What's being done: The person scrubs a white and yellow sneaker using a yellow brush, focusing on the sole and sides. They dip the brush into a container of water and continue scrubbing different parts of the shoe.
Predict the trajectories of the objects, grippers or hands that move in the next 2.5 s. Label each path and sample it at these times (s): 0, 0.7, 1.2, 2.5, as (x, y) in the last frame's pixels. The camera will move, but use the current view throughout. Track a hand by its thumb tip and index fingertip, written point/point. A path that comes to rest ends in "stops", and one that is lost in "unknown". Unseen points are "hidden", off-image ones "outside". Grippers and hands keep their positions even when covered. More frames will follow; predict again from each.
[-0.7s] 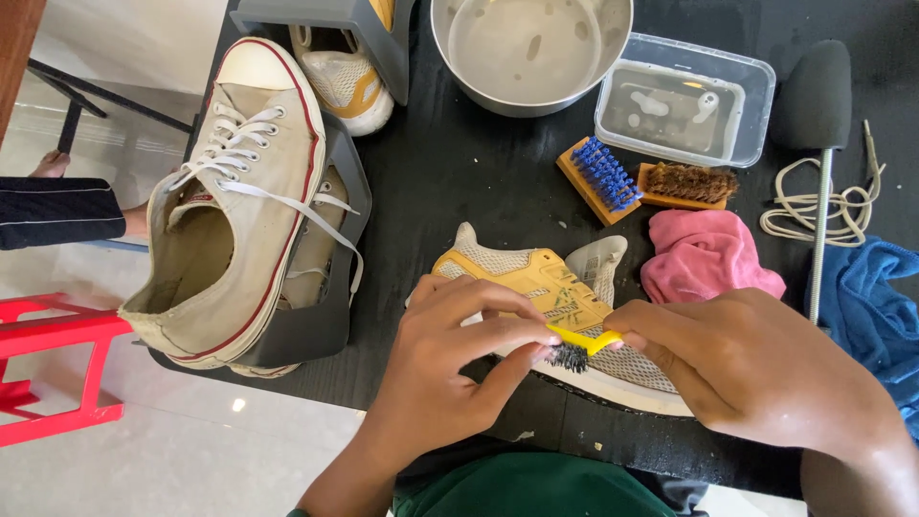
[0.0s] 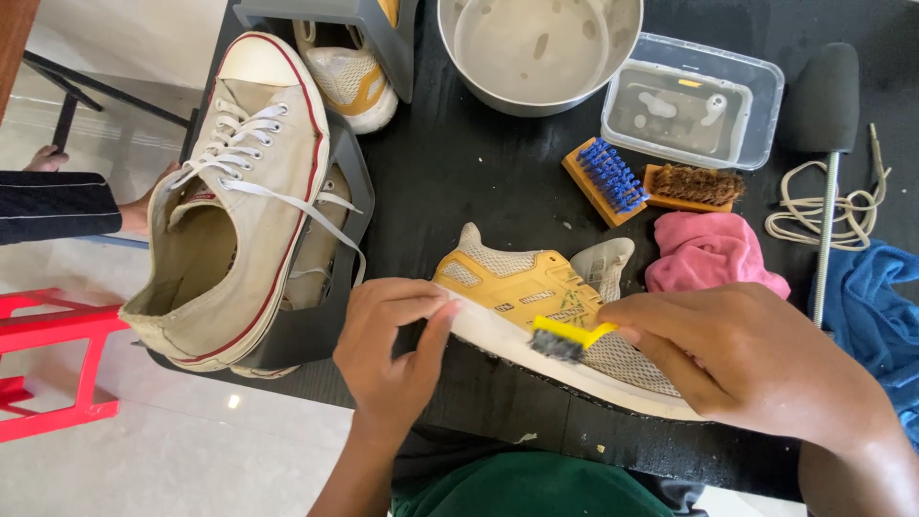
small yellow brush with black bristles: (566, 336) (520, 335) (599, 377) (661, 402)
white and yellow mesh sneaker: (553, 316) (532, 309) (534, 329) (541, 331)
left hand: (451, 301)/(442, 308) (504, 368)/(458, 287) (494, 365)/(446, 319) (496, 364)/(446, 321)
right hand: (637, 342)/(600, 318) (601, 366)/(560, 355) (676, 397)/(635, 383) (734, 417)/(697, 406)

